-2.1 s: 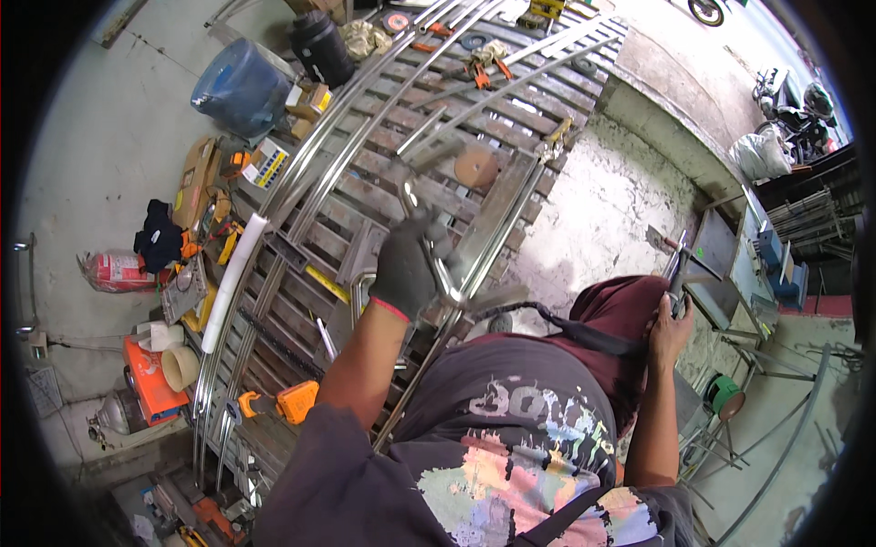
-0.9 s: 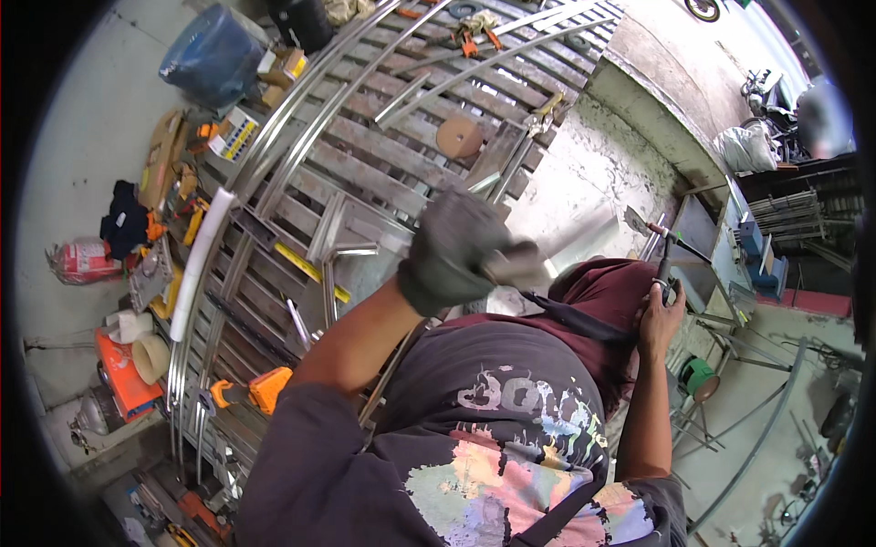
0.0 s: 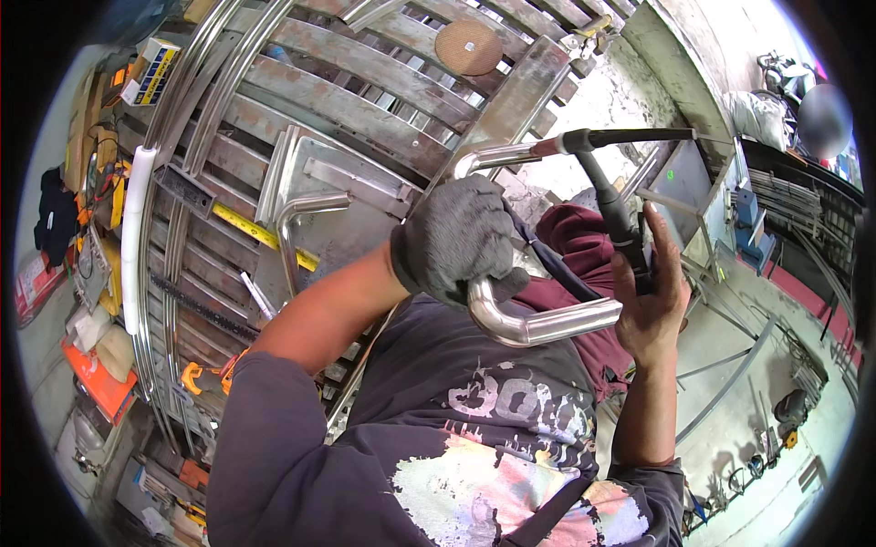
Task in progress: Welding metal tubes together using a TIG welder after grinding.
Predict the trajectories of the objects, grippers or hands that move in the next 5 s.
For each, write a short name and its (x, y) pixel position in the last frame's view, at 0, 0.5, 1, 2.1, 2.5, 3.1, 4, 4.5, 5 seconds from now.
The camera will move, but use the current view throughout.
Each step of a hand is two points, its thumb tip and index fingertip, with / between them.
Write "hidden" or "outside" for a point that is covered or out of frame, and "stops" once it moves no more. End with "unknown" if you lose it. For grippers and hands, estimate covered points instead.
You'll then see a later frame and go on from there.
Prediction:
U-shaped stainless steel tube handle: (472, 246) (447, 259) stops
black TIG welding torch: (608, 196) (588, 196) (553, 192) (557, 194) (556, 196) (554, 196) (556, 199) stops
left hand: (517, 277)/(502, 261) (478, 297)/(471, 285) (463, 306)/(468, 294) (472, 305)/(477, 295) stops
right hand: (617, 255)/(650, 208) (603, 257)/(630, 206) (575, 258)/(592, 196) (580, 253)/(590, 194) (579, 254)/(596, 194) (579, 255)/(595, 194) (577, 259)/(596, 198) (571, 264)/(588, 202) (571, 260)/(592, 205)

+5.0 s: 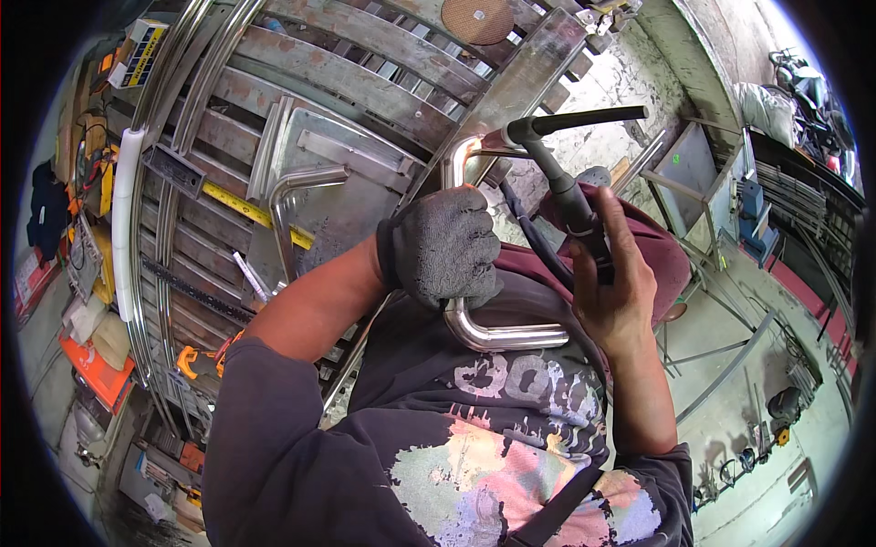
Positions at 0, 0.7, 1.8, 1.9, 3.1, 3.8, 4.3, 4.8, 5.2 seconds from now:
U-shaped stainless steel tube handle: (453, 243) (453, 241) (453, 241) (454, 241) (455, 240) (450, 226) (448, 223) (449, 223) (453, 236)
black TIG welding torch: (561, 183) (560, 186) (558, 191) (559, 191) (553, 197) (554, 194) (549, 194) (555, 196) (617, 196)
left hand: (470, 286)/(479, 274) (474, 286)/(486, 269) (477, 278)/(476, 269) (477, 278)/(477, 267) (481, 274)/(490, 261) (488, 264)/(480, 250) (483, 252)/(481, 244) (482, 252)/(479, 248) (479, 276)/(479, 267)
right hand: (580, 243)/(606, 187) (575, 248)/(595, 191) (575, 251)/(597, 194) (575, 252)/(594, 195) (567, 254)/(584, 204) (570, 261)/(597, 202) (563, 262)/(582, 205) (568, 263)/(598, 212) (611, 247)/(662, 213)

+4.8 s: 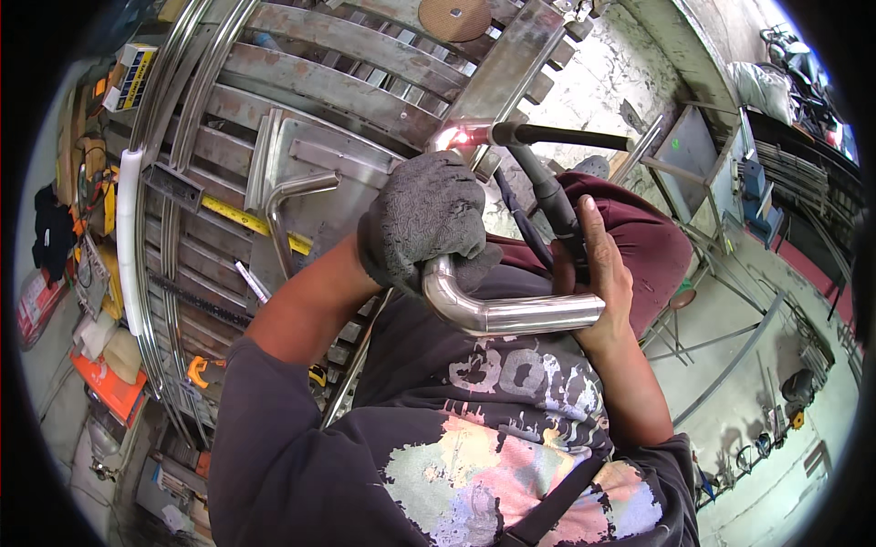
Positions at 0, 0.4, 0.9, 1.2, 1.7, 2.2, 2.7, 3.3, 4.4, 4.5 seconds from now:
U-shaped stainless steel tube handle: (438, 219) (444, 232) (434, 208) (414, 200) (394, 161) (368, 127) (339, 172) (418, 116) (438, 127) (439, 126)
black TIG welding torch: (545, 186) (608, 183) (721, 228) (714, 228) (693, 213) (684, 206) (682, 197) (751, 218) (687, 210) (684, 208)
left hand: (474, 246)/(468, 242) (474, 270)/(471, 261) (469, 251)/(451, 169) (411, 249)/(428, 181) (399, 160)/(410, 163) (371, 169)/(367, 135) (402, 156)/(393, 134) (457, 112)/(458, 90) (484, 118)/(476, 114) (482, 120)/(478, 110)
right hand: (564, 253)/(589, 199) (606, 234)/(656, 196) (701, 256)/(729, 248) (701, 250)/(718, 246) (679, 233)/(692, 230) (669, 226)/(680, 222) (668, 219)/(680, 212) (731, 295)/(782, 257) (695, 313)/(766, 247) (694, 312)/(761, 244)

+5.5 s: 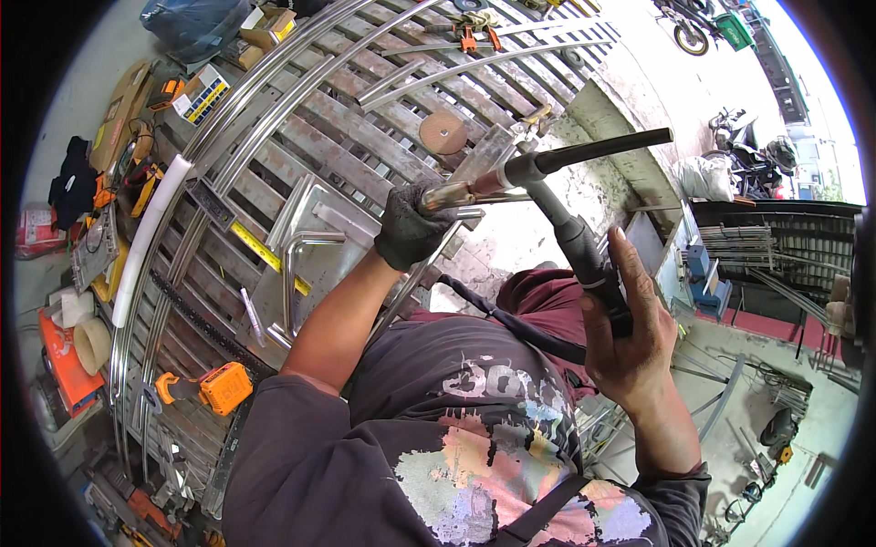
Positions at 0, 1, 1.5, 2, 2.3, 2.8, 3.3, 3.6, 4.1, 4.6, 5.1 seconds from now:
U-shaped stainless steel tube handle: (427, 206) (429, 206) (430, 206) (429, 204) (429, 204) (433, 202) (441, 178) (336, 175) (310, 209) (309, 188) (290, 163)
black TIG welding torch: (569, 231) (571, 234) (572, 239) (572, 239) (570, 242) (634, 244) (651, 204) (626, 122) (559, 48) (478, 123) (642, 176)
left hand: (452, 204)/(451, 207) (458, 209)/(453, 197) (457, 208)/(463, 188) (464, 211)/(464, 191) (460, 210)/(458, 192) (465, 209)/(467, 191) (449, 196)/(446, 179) (352, 178)/(342, 186) (333, 218)/(319, 219) (303, 206)/(300, 206) (305, 175)/(300, 140)
right hand: (590, 301)/(615, 233) (589, 300)/(622, 236) (588, 302)/(611, 241) (588, 301)/(622, 240) (584, 308)/(607, 249) (625, 306)/(692, 260) (639, 264)/(684, 242) (619, 204)/(651, 160) (585, 182)/(612, 112) (554, 232)/(592, 132) (634, 246)/(678, 197)

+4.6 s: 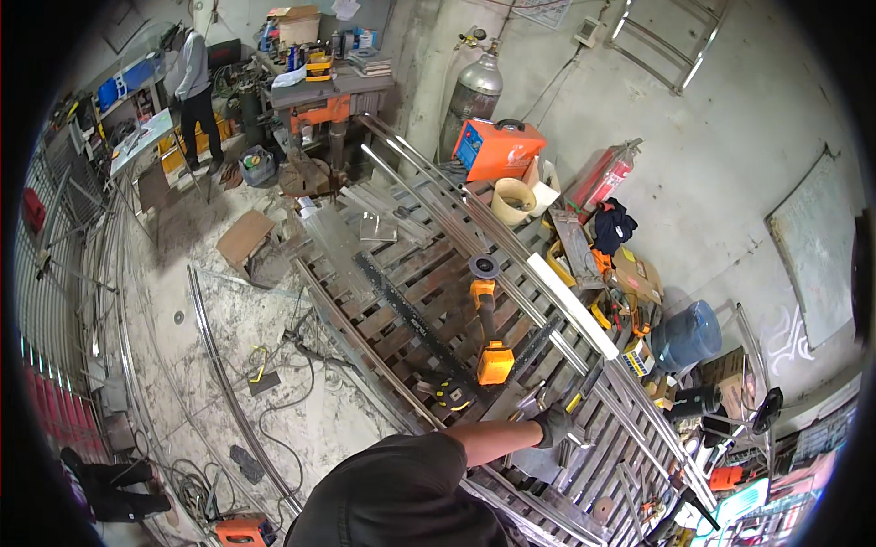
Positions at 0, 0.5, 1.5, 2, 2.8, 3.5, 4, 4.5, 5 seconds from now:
U-shaped stainless steel tube handle: (571, 432) (633, 447) (646, 536) (614, 535) (566, 501) (563, 492) (565, 486) (571, 491) (578, 495)
black TIG welding torch: (673, 511) outside outside outside outside outside outside outside outside
left hand: (560, 427)/(558, 424) (628, 455)/(639, 450) (650, 537)/(637, 545) (607, 538)/(625, 535) (559, 507)/(579, 512) (571, 473)/(580, 454) (583, 455)/(578, 457) (597, 467)/(606, 461) (599, 468)/(598, 468)
right hand: (640, 546)/(675, 537) outside outside outside outside outside outside outside outside

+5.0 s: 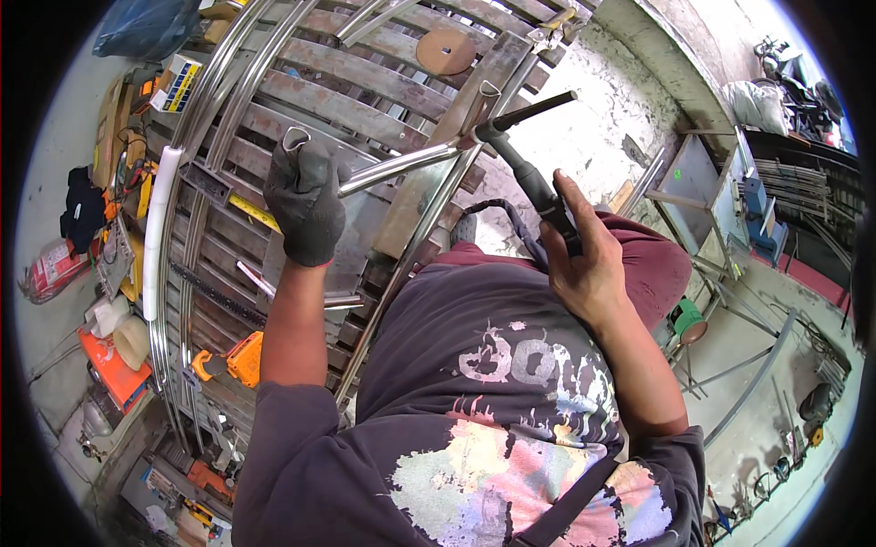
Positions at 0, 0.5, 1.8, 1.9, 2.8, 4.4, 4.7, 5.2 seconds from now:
black TIG welding torch: (527, 172) (513, 168) stops
left hand: (325, 145)/(325, 150) (326, 153)/(330, 167) (312, 144)/(318, 158) (310, 144)/(317, 158) (321, 144)/(324, 156) (316, 136)/(316, 142) stops
right hand: (549, 232)/(560, 173) (537, 224)/(543, 169) stops

